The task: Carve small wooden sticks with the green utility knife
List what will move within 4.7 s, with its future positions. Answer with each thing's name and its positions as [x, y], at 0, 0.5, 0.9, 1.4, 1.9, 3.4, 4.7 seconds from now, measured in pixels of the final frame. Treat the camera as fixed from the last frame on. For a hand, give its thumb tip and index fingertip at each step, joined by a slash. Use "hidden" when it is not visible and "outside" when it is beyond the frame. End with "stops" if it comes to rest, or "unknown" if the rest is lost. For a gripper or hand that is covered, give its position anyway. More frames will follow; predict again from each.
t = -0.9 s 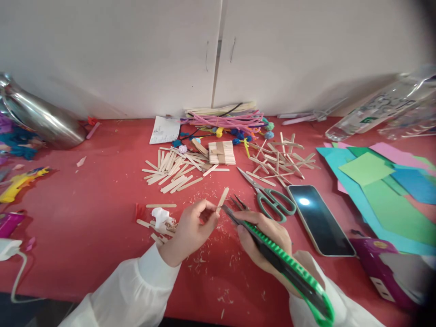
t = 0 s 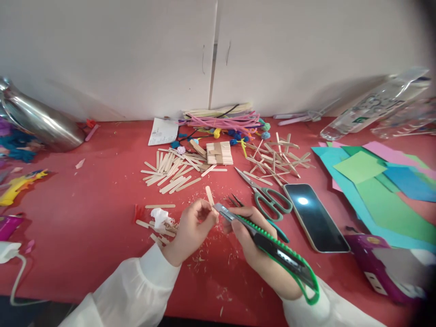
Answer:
green utility knife: [267, 244] [255, 240] [258, 239] [267, 226] [271, 236] [258, 245] [265, 255]
small wooden craft stick: [211, 200] [204, 202] [207, 207] [218, 209] [211, 200] [214, 197] [207, 193]
left hand: [218, 210]/[213, 214] [219, 210]/[214, 207] [210, 202]/[214, 218] [216, 215]/[212, 226] [208, 204]/[210, 210] [210, 206]/[207, 216] [208, 200]/[207, 218]
right hand: [235, 219]/[232, 217] [225, 220]/[223, 210] [226, 219]/[224, 215] [237, 208]/[237, 202] [237, 215]/[232, 208] [229, 221]/[227, 214] [236, 224]/[233, 216]

